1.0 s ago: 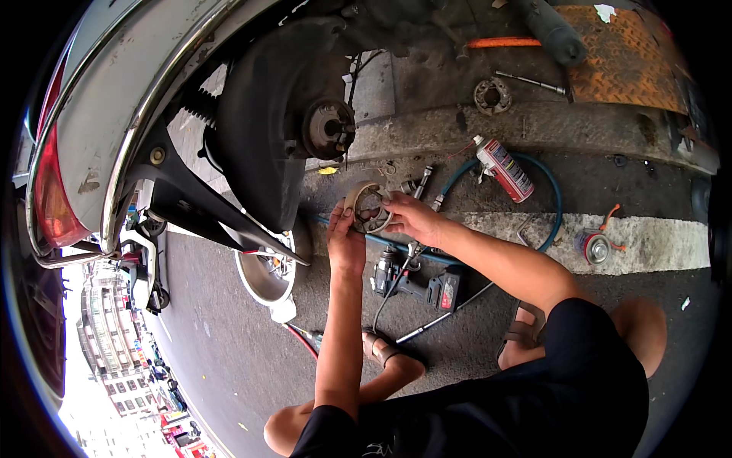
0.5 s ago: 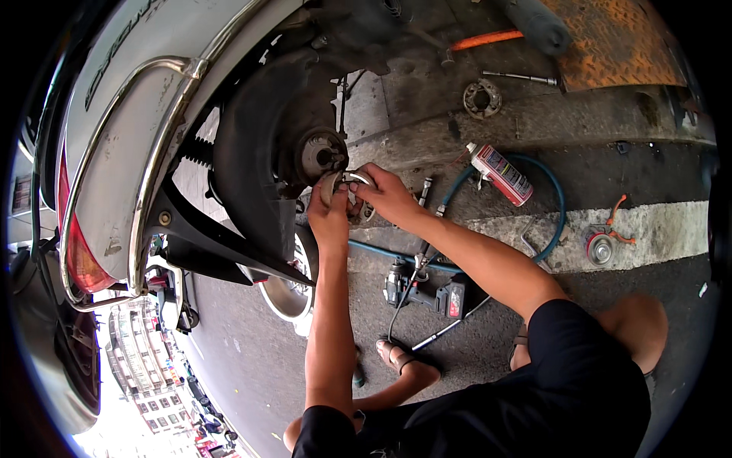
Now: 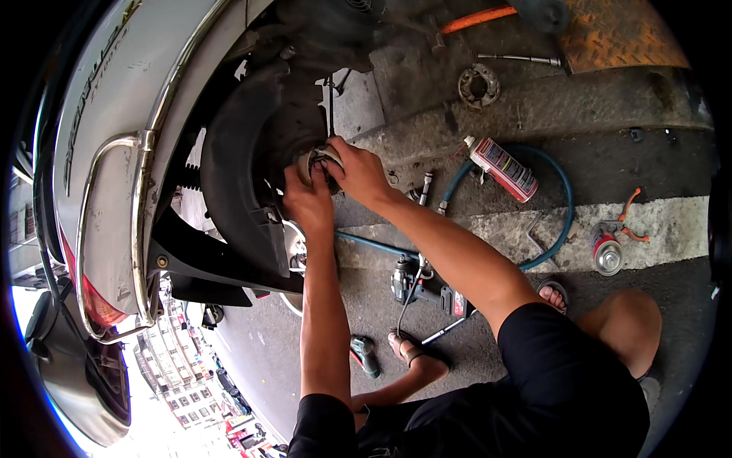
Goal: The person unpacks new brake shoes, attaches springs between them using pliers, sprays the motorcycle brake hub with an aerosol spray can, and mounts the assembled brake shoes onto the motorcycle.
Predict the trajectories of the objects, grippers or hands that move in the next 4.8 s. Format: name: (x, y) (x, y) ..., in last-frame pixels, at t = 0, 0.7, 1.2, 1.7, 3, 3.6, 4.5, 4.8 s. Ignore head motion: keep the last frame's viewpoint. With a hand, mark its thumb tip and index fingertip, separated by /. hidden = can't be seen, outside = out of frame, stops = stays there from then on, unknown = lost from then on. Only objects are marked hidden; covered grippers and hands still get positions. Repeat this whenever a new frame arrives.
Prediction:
left hand: (317, 165)/(303, 164) (312, 165)/(291, 165) (310, 164)/(290, 162) (305, 167)/(286, 166) (307, 160)/(288, 162) (309, 161)/(291, 170) stops
right hand: (328, 162)/(333, 143) (317, 159)/(312, 139) (313, 161)/(311, 138) (312, 163)/(307, 141) (313, 156)/(322, 142) (314, 158)/(327, 145) stops

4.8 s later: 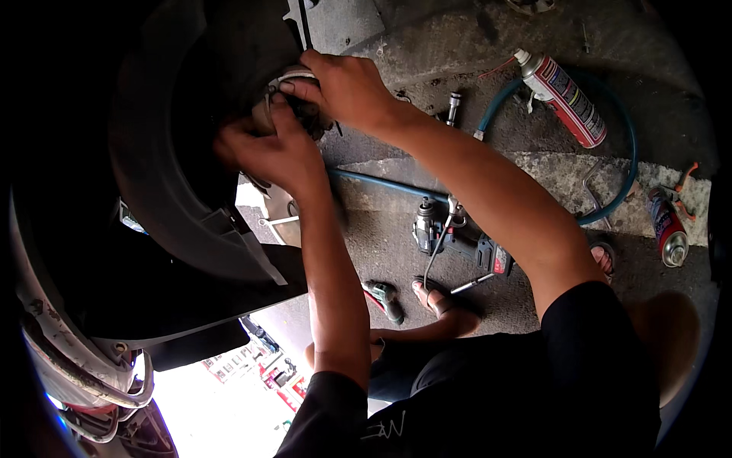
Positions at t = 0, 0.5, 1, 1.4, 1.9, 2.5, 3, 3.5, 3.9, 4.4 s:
long dark metal socket tool: hidden hidden hidden hidden (427, 119) (367, 123) (372, 121) (376, 55) (322, 49) (294, 71)
left hand: (280, 95)/(259, 120) (278, 97)/(255, 118) (268, 101)/(245, 111) (272, 98)/(253, 102) (315, 178)/(279, 161) (384, 350)/(376, 326) (396, 329)/(385, 301) (402, 339)/(394, 313) stops
right hand: (286, 91)/(309, 70) (283, 92)/(304, 64) (286, 97)/(300, 65) (341, 94)/(357, 85) (432, 139)/(436, 135) (370, 117)/(389, 103) (377, 120)/(397, 108) (394, 46)/(418, 38) (328, 48)/(348, 33) (303, 70)/(321, 46)

